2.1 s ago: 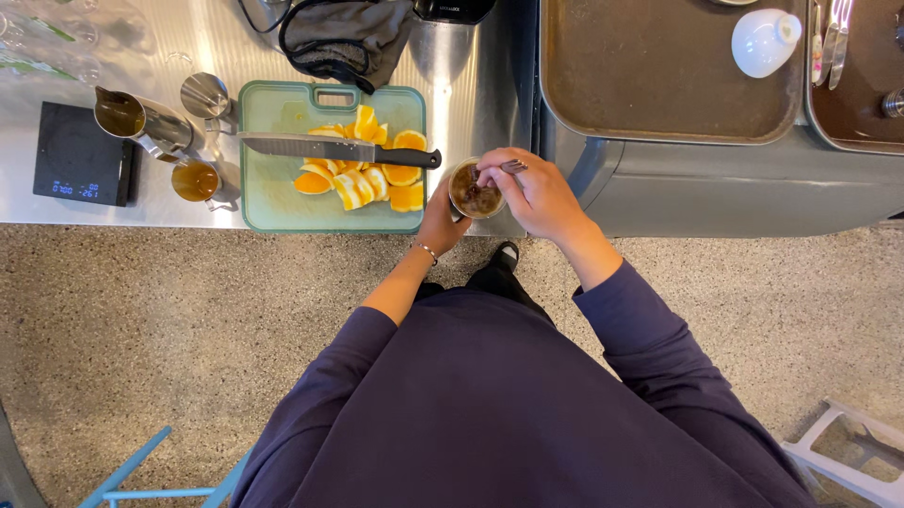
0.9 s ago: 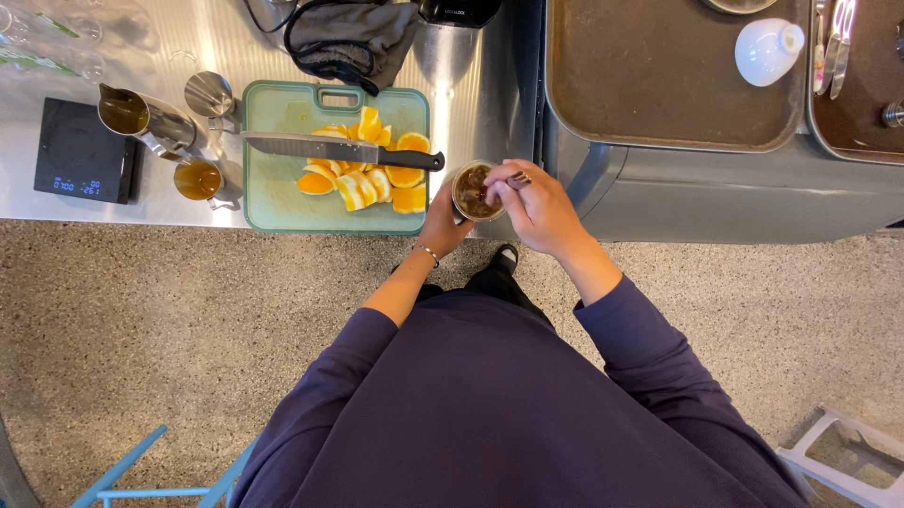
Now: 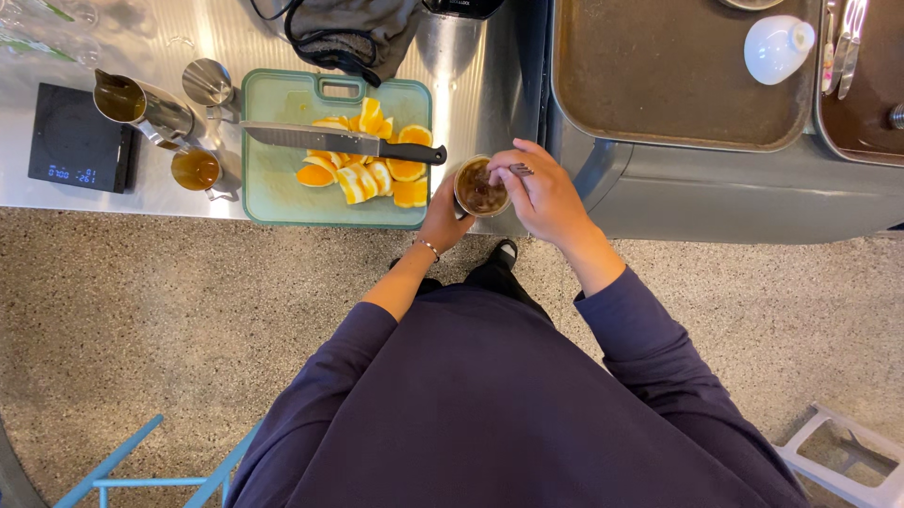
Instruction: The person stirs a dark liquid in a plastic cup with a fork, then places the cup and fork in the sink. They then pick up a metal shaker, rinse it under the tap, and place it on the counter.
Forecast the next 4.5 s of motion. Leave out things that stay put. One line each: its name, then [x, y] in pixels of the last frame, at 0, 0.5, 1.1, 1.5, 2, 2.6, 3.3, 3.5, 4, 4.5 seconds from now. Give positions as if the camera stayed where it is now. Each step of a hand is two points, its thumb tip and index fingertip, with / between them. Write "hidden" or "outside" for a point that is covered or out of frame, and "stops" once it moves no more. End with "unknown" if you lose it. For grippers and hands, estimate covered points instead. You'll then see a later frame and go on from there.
clear plastic cup of iced coffee: [480, 188] [482, 189] [481, 186] [478, 186] [477, 194] [480, 190] [483, 179] [499, 157] [556, 172] [633, 271]
long metal bar spoon with fork end: [500, 175] [526, 178] [531, 179] [540, 174] [539, 178] [536, 179] [552, 169] [582, 131] [620, 150] [738, 281]
left hand: [478, 213]/[466, 168] [481, 215]/[464, 163] [483, 214]/[466, 165] [487, 218]/[467, 165] [491, 220]/[464, 164] [494, 218]/[470, 159] [485, 217]/[485, 148] [494, 205]/[505, 120] [539, 225]/[580, 129] [613, 315]/[652, 227]
right hand: [504, 169]/[493, 169] [540, 164]/[530, 165] [562, 164]/[552, 163] [560, 164]/[549, 162] [555, 166]/[543, 165] [553, 166]/[542, 167] [574, 149]/[563, 146] [602, 111]/[599, 92] [667, 87]/[629, 127] [723, 274]/[716, 264]

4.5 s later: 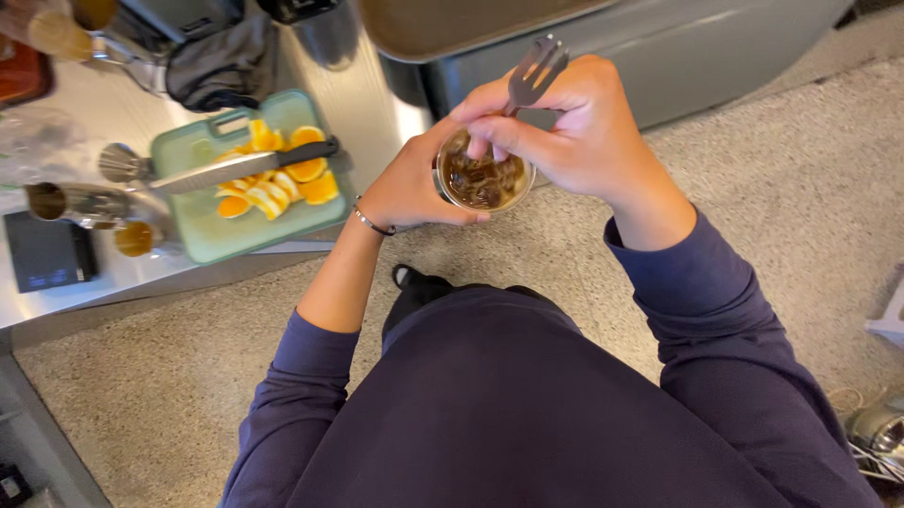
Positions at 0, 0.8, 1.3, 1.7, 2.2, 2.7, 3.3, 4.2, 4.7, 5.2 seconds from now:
clear plastic cup of iced coffee: [483, 171] [793, 246] outside outside outside outside outside outside outside outside
long metal bar spoon with fork end: [501, 124] outside outside outside outside outside outside outside outside outside
left hand: [481, 220]/[485, 123] [770, 290]/[822, 215] [893, 203]/outside outside outside outside outside outside outside outside
right hand: [485, 124]/[471, 117] outside outside outside outside outside outside outside outside outside

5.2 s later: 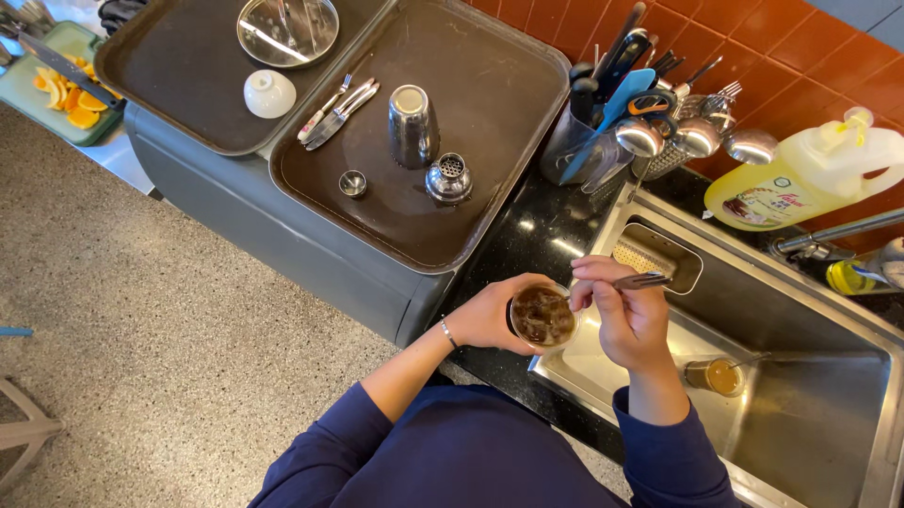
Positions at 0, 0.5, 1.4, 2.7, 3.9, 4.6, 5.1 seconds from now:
clear plastic cup of iced coffee: [541, 316] [535, 307] [528, 295] [527, 284] [521, 292] [493, 313] [493, 313]
long metal bar spoon with fork end: [586, 291] [580, 295] [569, 272] [571, 262] [614, 280] [630, 348] [745, 470]
left hand: [539, 352]/[550, 282] [534, 347]/[542, 275] [528, 324]/[535, 259] [524, 319]/[542, 257] [516, 323]/[520, 252] [478, 363]/[494, 354] [538, 401]/[551, 418]
right hand: [599, 282]/[582, 274] [584, 284]/[569, 280] [579, 261]/[561, 258] [573, 255]/[561, 253] [649, 270]/[637, 258] [711, 370]/[699, 356] outside

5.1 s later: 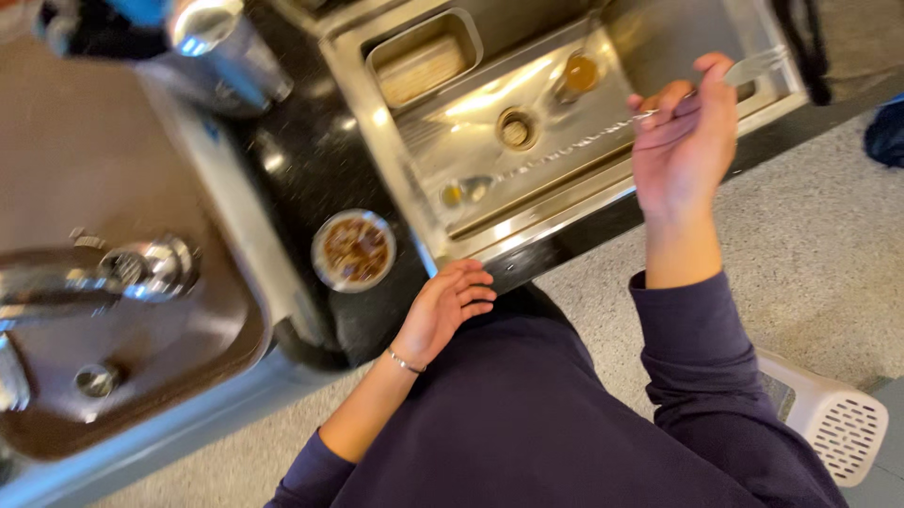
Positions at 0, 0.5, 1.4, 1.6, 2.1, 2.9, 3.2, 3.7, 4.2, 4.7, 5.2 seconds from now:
long metal bar spoon with fork end: [614, 130] outside outside outside hidden hidden hidden hidden hidden hidden hidden
left hand: [453, 274]/[478, 267] [593, 177]/[611, 176] [620, 116]/[623, 116] [627, 116]/[627, 116] [718, 106]/[716, 116] [870, 336]/[847, 353] outside outside outside outside outside
right hand: [729, 72]/[698, 73] outside outside outside [845, 97]/[834, 96] [846, 450]/[866, 440] outside outside outside outside outside

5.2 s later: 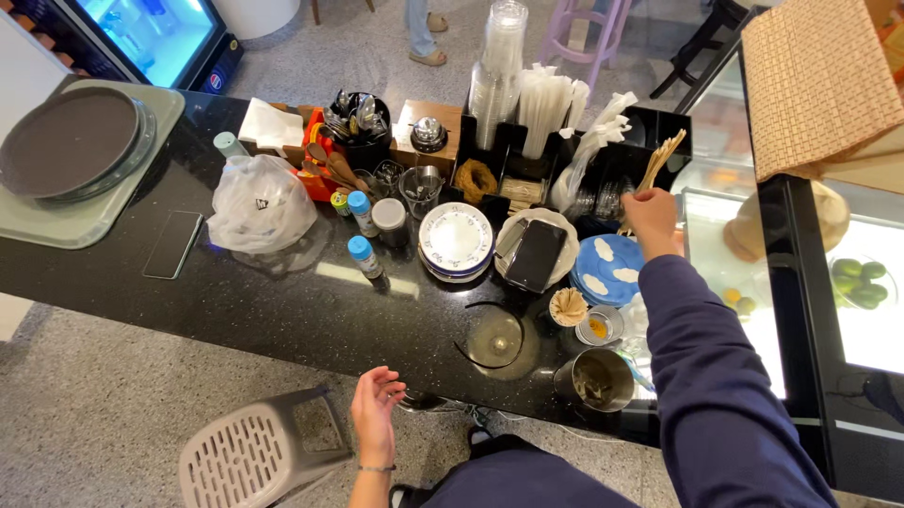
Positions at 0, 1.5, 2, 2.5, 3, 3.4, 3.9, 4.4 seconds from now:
clear plastic cup lid: [626, 205] outside outside outside hidden hidden hidden hidden
left hand: [365, 378]/[383, 371] outside/[307, 498] outside outside outside outside outside outside
right hand: [622, 195]/[635, 202] outside outside outside unknown

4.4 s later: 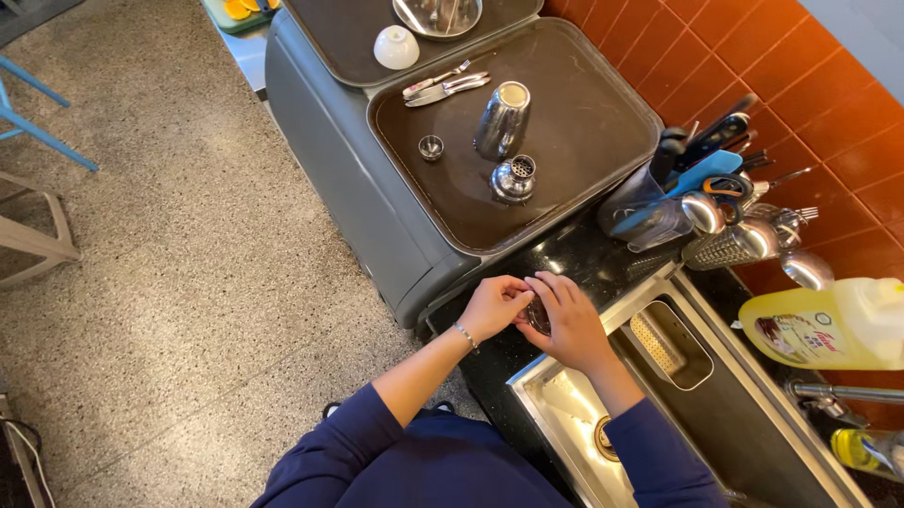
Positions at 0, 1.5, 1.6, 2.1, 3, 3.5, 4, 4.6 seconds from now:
clear plastic cup lid: [537, 308] [537, 300] [539, 297] [539, 296] [540, 292] [554, 293] [554, 293] hidden
left hand: [531, 293]/[530, 291] [533, 285]/[533, 288] [533, 285]/[532, 288] [533, 286]/[533, 286] [530, 289]/[528, 293] [453, 340]/[499, 378] [446, 497]/outside outside
right hand: [518, 322]/[531, 277] [516, 313]/[532, 271] [517, 309]/[535, 271] [519, 305]/[540, 268] [518, 302]/[543, 259] [626, 457]/[613, 425] outside outside

